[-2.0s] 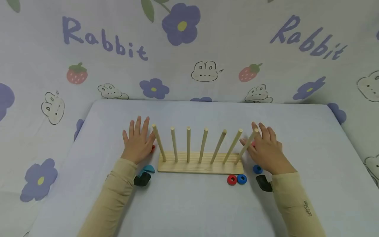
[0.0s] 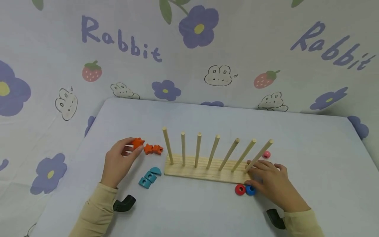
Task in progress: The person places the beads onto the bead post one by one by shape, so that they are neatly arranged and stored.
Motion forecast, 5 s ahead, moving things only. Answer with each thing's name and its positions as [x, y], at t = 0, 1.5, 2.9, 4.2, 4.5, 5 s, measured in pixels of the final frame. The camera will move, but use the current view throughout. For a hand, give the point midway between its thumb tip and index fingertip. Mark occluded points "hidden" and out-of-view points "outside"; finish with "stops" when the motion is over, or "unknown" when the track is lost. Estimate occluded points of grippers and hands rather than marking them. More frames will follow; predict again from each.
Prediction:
orange star bead: [138, 143] [160, 125] [172, 159] [172, 163] stops
orange star bead: [149, 149] [149, 149] [149, 149] [148, 149] [142, 141] [150, 125]
left hand: [147, 142] [169, 126] [177, 158] [157, 146] [152, 139] [159, 126]

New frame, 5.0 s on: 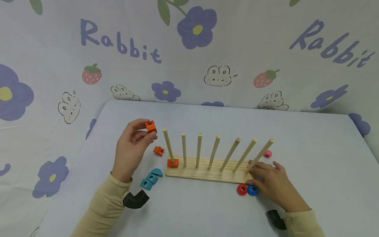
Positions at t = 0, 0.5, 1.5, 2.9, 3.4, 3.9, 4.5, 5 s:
orange star bead: [150, 126] [161, 126] [164, 127] [173, 159] stops
orange star bead: [159, 151] [159, 151] [159, 151] [159, 151] [159, 151] [159, 151] [157, 142] [155, 133]
left hand: [159, 127] [169, 127] [176, 128] [178, 159] [173, 156] [163, 146] [164, 143] [161, 130]

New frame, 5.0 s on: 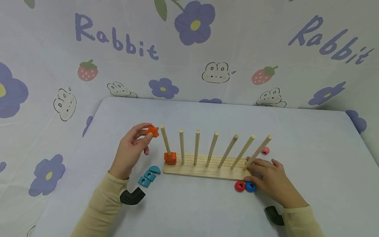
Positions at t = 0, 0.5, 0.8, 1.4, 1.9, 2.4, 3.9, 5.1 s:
orange star bead: [152, 131] [151, 120] [155, 119] [162, 125] [166, 143] [169, 153] stops
teal semicircle bead: [144, 182] [144, 182] [144, 182] [144, 182] [144, 182] [144, 182] [148, 186] [175, 136]
left hand: [158, 128] [156, 121] [160, 120] [167, 126] [172, 142] [174, 151] [155, 181] [177, 140]

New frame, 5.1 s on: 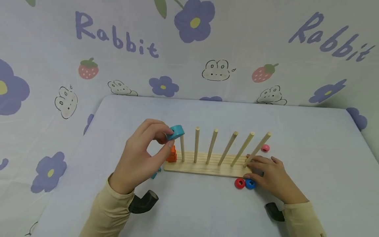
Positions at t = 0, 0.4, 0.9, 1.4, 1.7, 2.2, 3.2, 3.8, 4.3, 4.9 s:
teal semicircle bead: [175, 132] [179, 127] [181, 130] [182, 139] [183, 144] [184, 150] [183, 151] [185, 156] stops
left hand: [177, 137] [182, 130] [184, 134] [186, 142] [187, 146] [189, 151] [188, 153] [189, 158] stops

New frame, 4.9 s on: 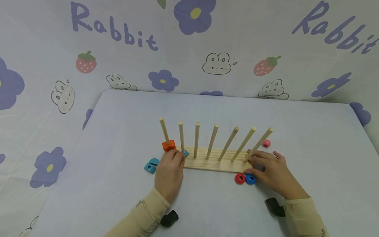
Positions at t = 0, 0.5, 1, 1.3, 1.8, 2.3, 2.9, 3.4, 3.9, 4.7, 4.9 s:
teal semicircle bead: [150, 168] [150, 168] [150, 167] [149, 169] [144, 163] [143, 136] [172, 123] [180, 121] [182, 125] [182, 140] [183, 143]
left hand: [188, 155] [168, 156] [159, 164] [158, 166] [151, 162] [150, 138] [175, 126] [184, 125] [185, 130] [186, 142] [187, 145]

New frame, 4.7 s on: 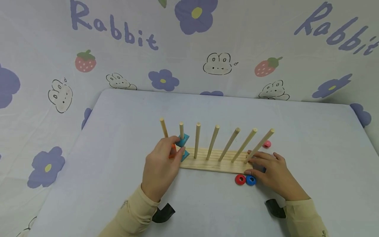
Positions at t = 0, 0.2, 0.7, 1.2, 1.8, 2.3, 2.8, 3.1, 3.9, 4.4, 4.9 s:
teal semicircle bead: [182, 140] [182, 144] [183, 148] [183, 153] stops
teal semicircle bead: [155, 162] [155, 162] [155, 162] [155, 162] [155, 162] [155, 162] [155, 162] [154, 163] [145, 153] [134, 134] [165, 126]
left hand: [186, 143] [187, 146] [188, 150] [187, 153] [186, 157] [182, 159] [156, 154] [161, 158] [153, 150] [144, 134] [171, 129]

